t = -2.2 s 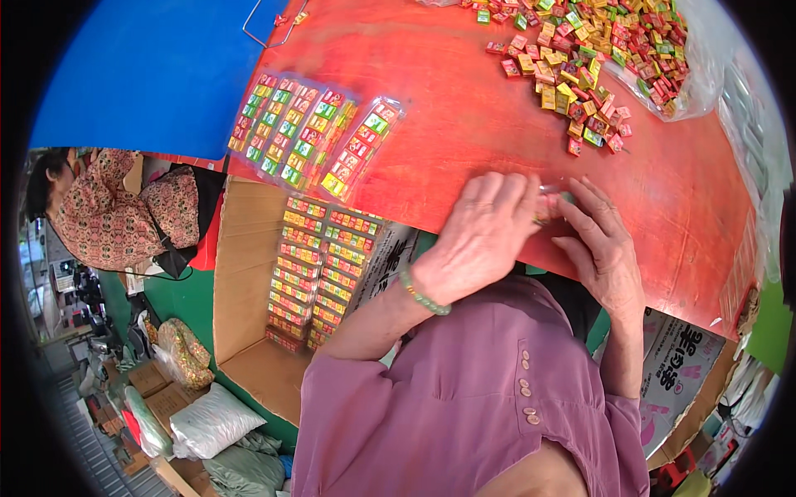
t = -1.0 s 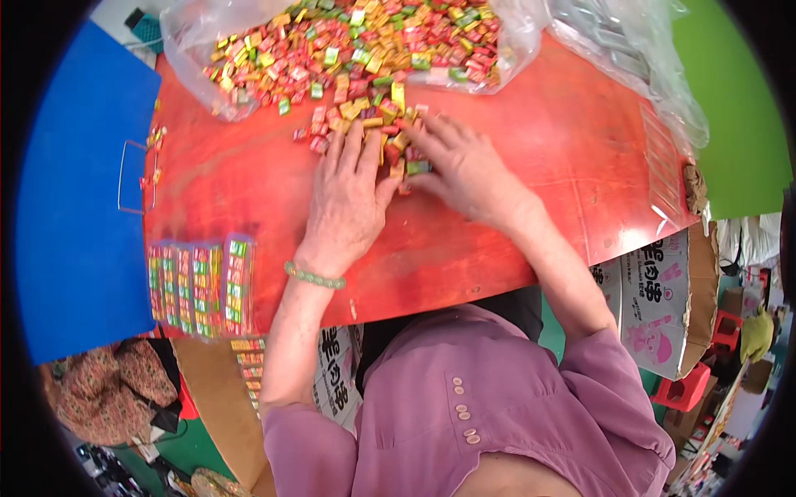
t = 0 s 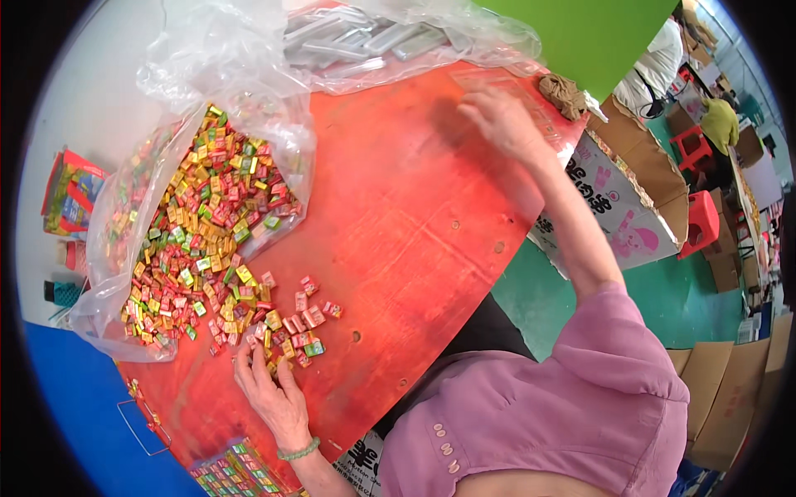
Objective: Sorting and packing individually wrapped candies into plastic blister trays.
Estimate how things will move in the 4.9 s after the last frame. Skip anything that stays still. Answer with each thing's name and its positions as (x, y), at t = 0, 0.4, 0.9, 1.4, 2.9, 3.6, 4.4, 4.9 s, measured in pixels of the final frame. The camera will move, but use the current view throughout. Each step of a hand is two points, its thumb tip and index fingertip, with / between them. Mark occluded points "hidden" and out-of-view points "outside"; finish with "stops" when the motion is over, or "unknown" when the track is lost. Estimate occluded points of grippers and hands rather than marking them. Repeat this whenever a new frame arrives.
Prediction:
bunch of empty clear blister trays: (516, 137) (505, 120) (413, 176) (378, 210) (370, 260) stops
clear blister tray: hidden hidden hidden (449, 232) (436, 258) stops
green wrapped candy: hidden hidden hidden hidden (340, 354) (340, 354) (359, 365) (353, 371)
pink wrapped candy: hidden hidden hidden hidden hidden (352, 355) (368, 356) hidden
left hand: (277, 362)/(257, 344) (273, 361)/(254, 345) (280, 347)/(262, 333) (296, 320)/(267, 297) (348, 395)/(332, 379) (355, 393)/(333, 378) (349, 394)/(320, 379) (348, 404)/(320, 381)
right hand: (461, 110)/(460, 102) (479, 91)/(479, 78) (390, 143)/(398, 117) (342, 186)/(344, 154) (387, 349)/(375, 345) (358, 358)/(339, 339) (375, 358)/(342, 342) (363, 372)/(340, 351)

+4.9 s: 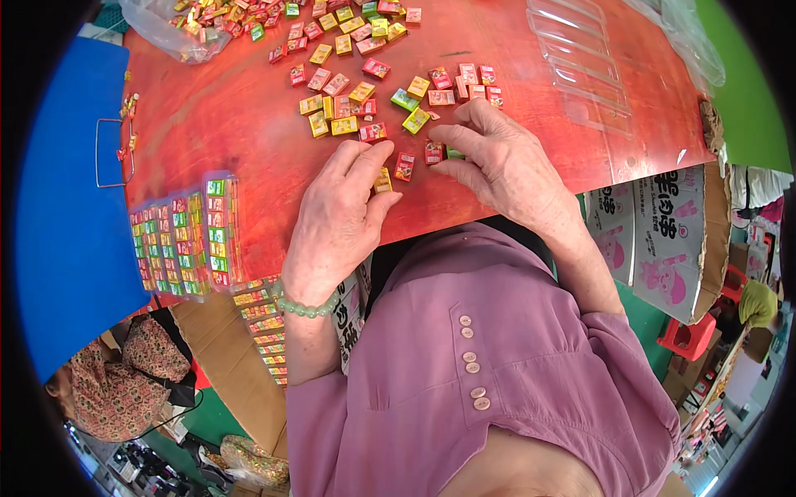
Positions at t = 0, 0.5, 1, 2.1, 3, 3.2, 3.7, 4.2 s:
red wrapped candy: (434, 152) (442, 166) (442, 166) (442, 166) (442, 166) (452, 163) (449, 165) (446, 168)
yellow wrapped candy: (415, 121) (415, 121) (409, 125) (414, 184) (427, 173) (435, 170) (432, 172) (430, 174)
red wrapped candy: (404, 166) (417, 166) (419, 171) hidden (413, 179) (420, 175) (416, 175) (416, 180)
yellow wrapped candy: (382, 181) (392, 183) (403, 185) hidden hidden hidden (400, 187) hidden
left hand: (395, 197)/(386, 149) (399, 182)/(400, 150) (415, 187)/(405, 161) (411, 198)/(404, 171) (421, 194)/(413, 153) (425, 196)/(417, 149) (413, 201)/(410, 154) (427, 192)/(425, 141)
right hand: (444, 169)/(438, 129) (439, 161)/(433, 124) (420, 132)/(412, 115) (509, 110)/(502, 87) (492, 175)/(477, 133) (482, 177)/(468, 133) (510, 177)/(504, 139) (491, 177)/(484, 134)

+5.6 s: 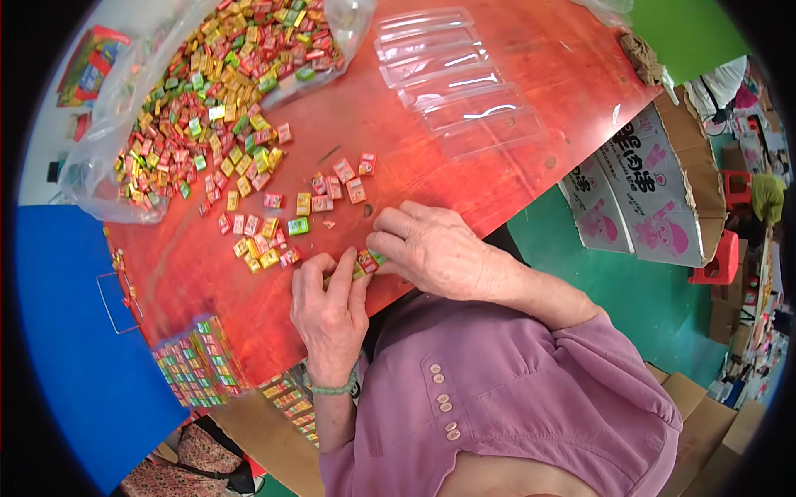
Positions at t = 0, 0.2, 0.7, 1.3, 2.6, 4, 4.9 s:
clear blister tray: (490, 133) (490, 133) (490, 133) (492, 134) (444, 206) (237, 314) (237, 314)
green wrapped candy: (377, 256) (424, 220) (502, 127) (506, 130) (452, 200) (234, 305) (234, 305)
red wrapped candy: (367, 262) (410, 225) (489, 130) (493, 134) (442, 207) (236, 316) (236, 316)
yellow wrapped candy: (357, 270) (400, 232) (480, 133) (480, 138) hidden (239, 327) (239, 327)
pink wrapped candy: hidden hidden hidden (518, 126) (462, 192) (233, 293) (233, 293)
red wrapped candy: hidden hidden hidden (532, 123) hidden (230, 281) (230, 281)
right hand: (389, 271)/(376, 244) (429, 235)/(425, 207) (497, 144)/(497, 118) (509, 158)/(513, 116) unknown

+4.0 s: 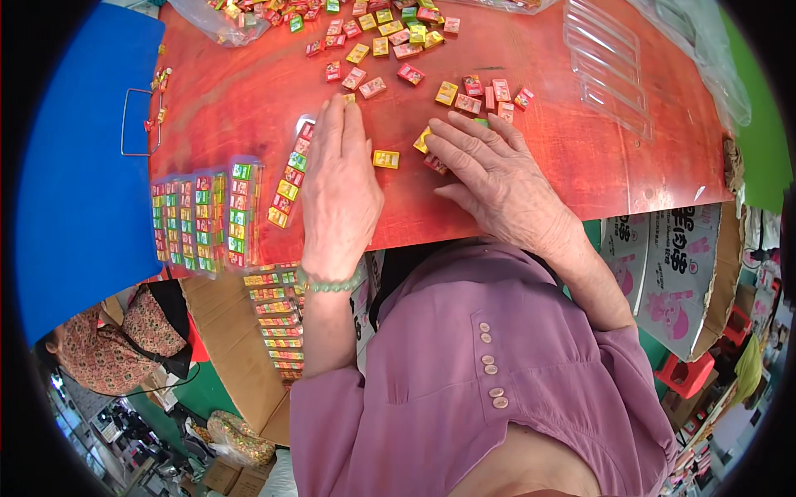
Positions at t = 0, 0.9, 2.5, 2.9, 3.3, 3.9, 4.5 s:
yellow wrapped candy: hidden (436, 202) (420, 189) (419, 189) (417, 189) (414, 189) hidden
yellow wrapped candy: hidden (421, 156) (421, 156) (422, 155) (423, 174) (427, 183) (427, 169)
red wrapped candy: hidden hidden (488, 172) (489, 172) (490, 172) (492, 173) (467, 174)
yellow wrapped candy: hidden (446, 161) (446, 161) (447, 165) (499, 173) (509, 179) (484, 186)
left hand: (358, 146)/(348, 105) (431, 204)/(405, 158) (428, 197)/(408, 165) (417, 182)/(413, 145) (423, 184)/(421, 156) (430, 200)/(417, 160) (422, 184)/(420, 154)
right hand: (443, 195)/(426, 139) (464, 182)/(465, 170) (551, 213)/(558, 205) (456, 185)/(445, 150) (498, 193)/(487, 159) (491, 191)/(490, 153) (458, 189)/(466, 147)

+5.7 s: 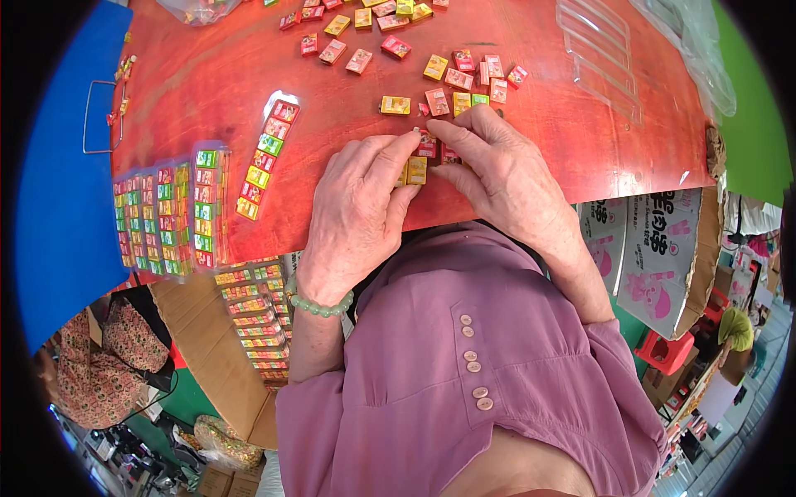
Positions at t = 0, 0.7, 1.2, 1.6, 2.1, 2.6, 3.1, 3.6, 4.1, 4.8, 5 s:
yellow wrapped candy: (402, 174) (416, 183) hidden hidden hidden (406, 177) hidden hidden hidden hidden hidden
red wrapped candy: (427, 144) (428, 141) (429, 156) (430, 167) (428, 175) (438, 181) (448, 187) hidden hidden hidden hidden
yellow wrapped candy: (417, 170) (449, 173) (449, 173) (452, 163) (448, 158) (454, 168) (458, 174) (435, 181) stops
red wrapped candy: (449, 153) (459, 149) (470, 159) (477, 161) (475, 157) (481, 168) (476, 173) (452, 177) stops
yellow wrapped candy: hidden hidden hidden (494, 176) (494, 174) (498, 175) (484, 175) (468, 174) stops
left hand: (405, 188)/(413, 131) (426, 198)/(424, 146) (422, 182)/(427, 134) (421, 185)/(418, 154) (425, 195)/(422, 149) (433, 191)/(437, 160) (441, 204)/(446, 162) (424, 204)/(421, 167) stops
right hand: (442, 167)/(436, 124) (452, 165)/(447, 127) (449, 190)/(462, 134) (456, 178)/(469, 141) (465, 195)/(469, 134) (477, 188)/(474, 149) (469, 193)/(464, 154) (466, 169)/(428, 134) (464, 148)/(431, 104) (474, 148)/(449, 117) (461, 147)/(440, 119)

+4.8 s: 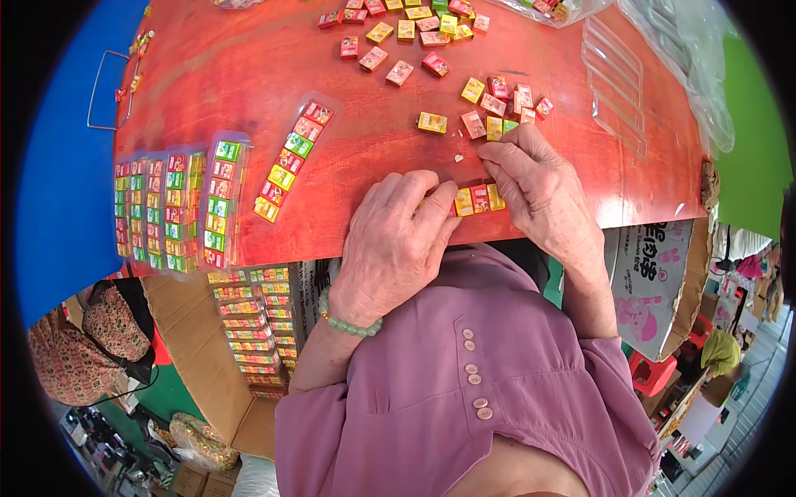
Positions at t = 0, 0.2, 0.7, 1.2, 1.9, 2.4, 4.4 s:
pink wrapped candy: (473, 124) (473, 124) (471, 121) (510, 142) (514, 192) (511, 198) (511, 198)
left hand: (446, 219)/(450, 189) (446, 219)/(450, 189) (448, 218)/(452, 188) (449, 219)/(454, 188) (443, 225)/(447, 175) (437, 226)/(444, 185) (438, 229)/(441, 175)
right hand: (497, 172)/(478, 140) (484, 170)/(468, 140) (475, 138)/(473, 116) (502, 164)/(500, 128) (509, 212)/(499, 175) (493, 191)/(487, 153) (461, 131)/(447, 109)

